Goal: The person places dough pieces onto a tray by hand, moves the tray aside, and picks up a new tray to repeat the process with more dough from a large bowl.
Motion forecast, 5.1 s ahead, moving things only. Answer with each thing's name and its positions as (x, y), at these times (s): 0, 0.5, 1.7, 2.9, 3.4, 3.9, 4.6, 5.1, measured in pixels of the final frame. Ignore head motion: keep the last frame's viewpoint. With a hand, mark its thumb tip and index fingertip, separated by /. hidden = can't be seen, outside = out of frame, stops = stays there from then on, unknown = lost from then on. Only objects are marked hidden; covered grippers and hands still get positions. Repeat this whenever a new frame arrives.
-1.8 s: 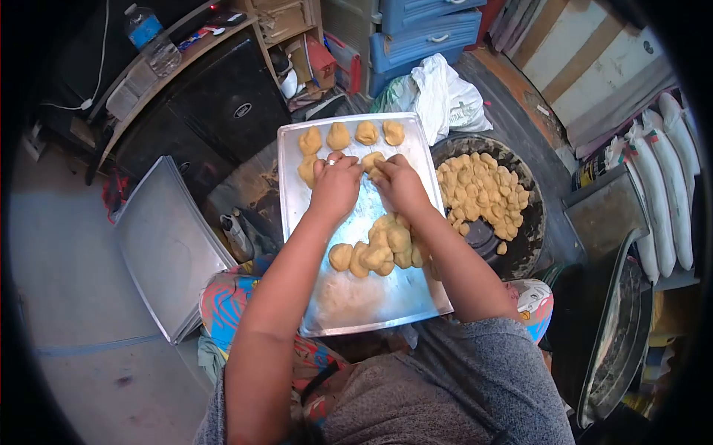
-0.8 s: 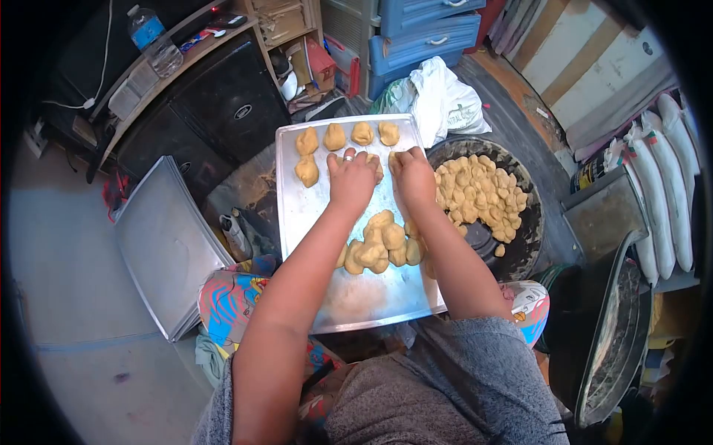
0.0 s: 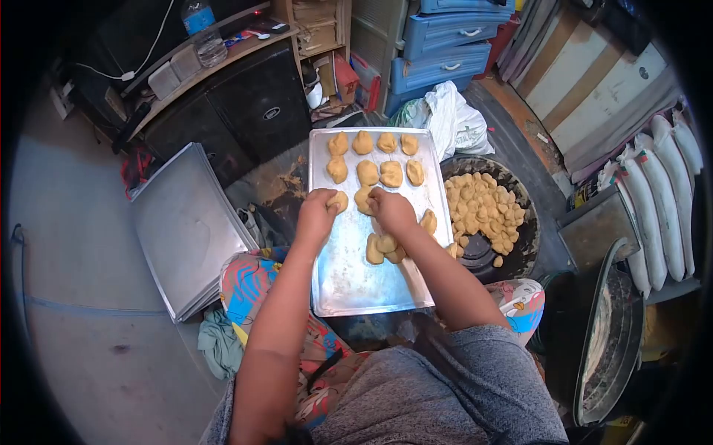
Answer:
dough piece: hidden hidden (376, 249) (382, 242) (350, 242) stops
dough piece: hidden hidden hidden hidden (398, 230) (373, 248) stops
dough piece: hidden hidden hidden hidden (389, 276) (386, 271) (399, 238) (399, 238)
dough piece: hidden hidden hidden hidden hidden hidden (418, 252) (424, 237)
dough piece: hidden hidden hidden (396, 250) (362, 272) stops
left hand: (339, 207)/(336, 194) (339, 173)/(336, 160) (368, 205)/(367, 192) (396, 247)/(394, 237) (352, 247)/(347, 246) (342, 214)/(335, 194) (375, 249)/(380, 243) (394, 212)/(392, 200)
right hand: (370, 201)/(375, 196) (385, 179)/(384, 164) (401, 190)/(406, 186) (428, 217)/(437, 204) (395, 242)/(405, 226) (387, 282)/(387, 260) (411, 258)/(419, 241) (419, 211)/(418, 190)

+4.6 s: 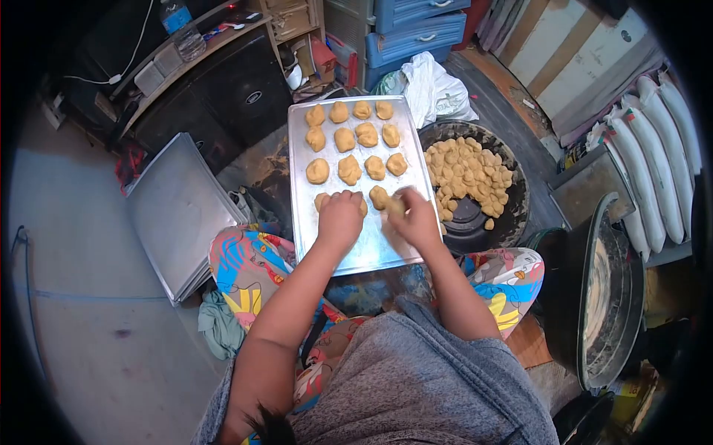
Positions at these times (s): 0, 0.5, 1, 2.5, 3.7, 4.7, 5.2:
dough piece: (343, 232) (343, 232) (343, 232) (323, 236) (332, 238) stops
dough piece: hidden hidden hidden hidden hidden (443, 184) (406, 228)
left hand: (354, 208)/(359, 202) (371, 172)/(368, 161) (362, 171)/(361, 158) (354, 248)/(352, 232) (423, 219)/(419, 190) (374, 230)/(371, 211) (381, 239)/(379, 222)
right hand: (389, 213)/(397, 197) (395, 169)/(392, 149) (403, 173)/(406, 161) (389, 232)/(397, 219) (443, 234)/(448, 234) (441, 190)/(454, 177) (402, 235)/(410, 221)

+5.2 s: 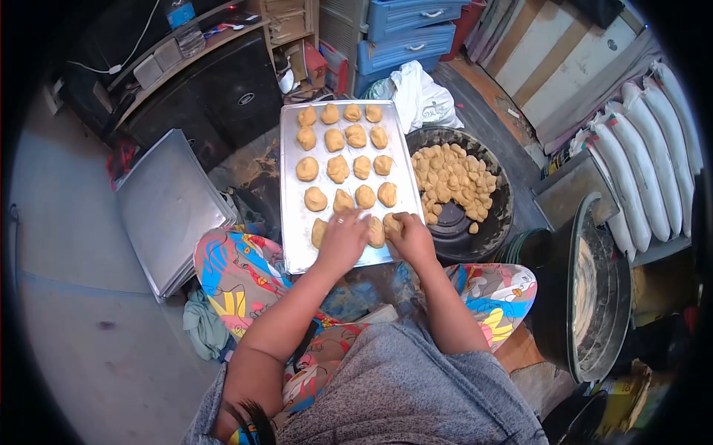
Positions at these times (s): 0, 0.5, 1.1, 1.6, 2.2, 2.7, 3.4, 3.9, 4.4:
left hand: (369, 235)/(367, 218) (320, 207)/(319, 193) (354, 240)/(355, 234) (372, 243)/(372, 232) (345, 220)/(326, 195) (321, 212)/(314, 195) (346, 209)/(343, 195) (348, 188)/(333, 162) (347, 144)/(339, 125)
right hand: (389, 232)/(397, 219) (387, 198)/(382, 185) (374, 242)/(372, 225) (392, 234)/(394, 219) (344, 221)/(339, 196) (345, 223)/(345, 202) (365, 206)/(364, 194) (349, 188)/(362, 161) (343, 149)/(344, 127)

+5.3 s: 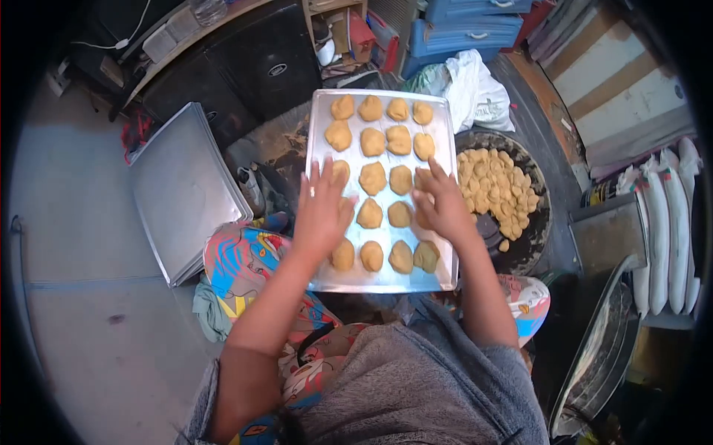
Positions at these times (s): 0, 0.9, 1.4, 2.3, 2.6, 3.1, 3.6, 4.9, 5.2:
metal baking tray: (186, 189) (186, 189) (186, 189) (186, 189) (185, 186) (185, 192) (197, 191) (381, 189) (369, 192)
left hand: (353, 200)/(346, 172) (377, 272)/(380, 253) (394, 273)/(390, 240) (276, 219)/(245, 180) (168, 249)/(158, 253) (167, 249)/(156, 257) (173, 250)/(171, 252) (309, 244)/(300, 221) (313, 249)/(303, 224)
right hand: (414, 195)/(419, 170) (414, 266)/(408, 247) (401, 260)/(419, 229) (305, 219)/(312, 186) (234, 209)/(241, 195) (226, 199)/(236, 191) (246, 193)/(260, 183) (455, 251)/(465, 239) (472, 183)/(511, 139)

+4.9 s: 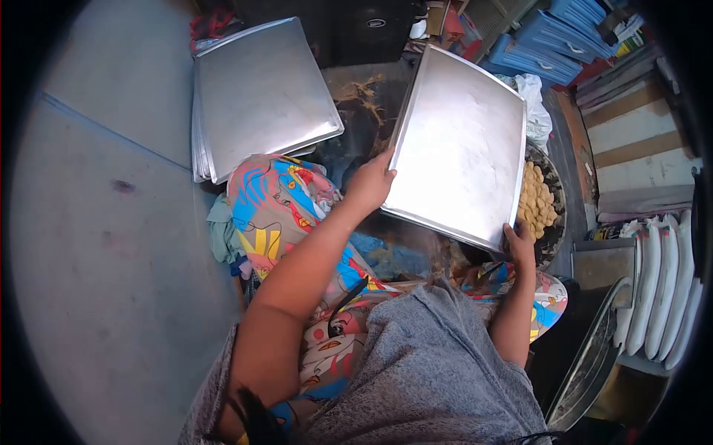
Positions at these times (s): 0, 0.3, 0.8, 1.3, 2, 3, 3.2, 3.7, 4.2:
metal baking tray: (459, 150) (457, 145) (457, 144) (456, 144) (461, 145) (455, 157) (455, 158) (450, 156) (443, 151)
left hand: (392, 172)/(387, 149) (397, 177)/(392, 152) (384, 133)/(379, 123) (397, 137)/(401, 137) (405, 135)/(403, 142) (386, 125)/(391, 141) (381, 132)/(392, 149) (385, 139)/(394, 156) (383, 132)/(361, 124)
right hand: (505, 226)/(512, 219) (586, 144)/(605, 131) (443, 132)/(468, 115) (445, 133)/(467, 115) (444, 133)/(467, 115) (523, 198)/(498, 193) (529, 199)/(498, 189) (525, 200)/(503, 189) (517, 188)/(509, 184)

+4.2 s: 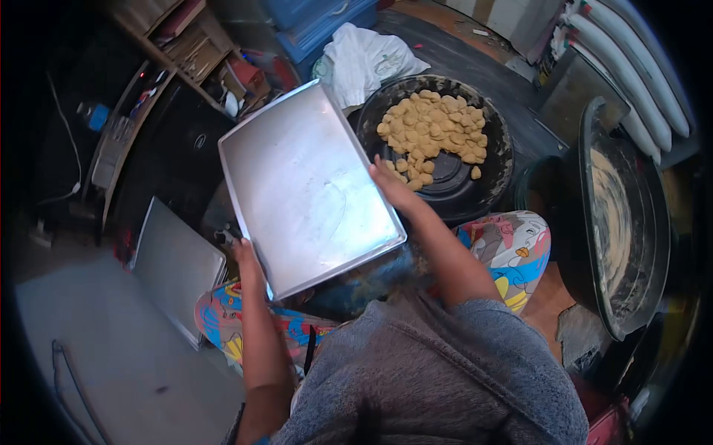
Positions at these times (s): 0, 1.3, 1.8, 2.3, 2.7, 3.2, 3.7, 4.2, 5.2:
metal baking tray: (309, 189) (268, 156) stops
bunch of dough pieces: hidden hidden hidden hidden (423, 158) (427, 168) (425, 176) (406, 184) (302, 182)
left hand: (243, 238)/(238, 238) (413, 118)/(401, 117) (420, 123)/(403, 114) (424, 128)/(405, 120) (423, 137)/(400, 126) (410, 133)/(395, 125) (426, 145)/(413, 156) (415, 159)/(393, 160) (286, 165)/(277, 157)
right hand: (369, 164)/(376, 157) (459, 118)/(479, 117) (440, 124)/(456, 119) (436, 144)/(441, 131) (424, 136)/(436, 126) (459, 149)/(475, 156) (452, 162)/(454, 186) (421, 160)/(402, 169) (295, 161)/(327, 142)

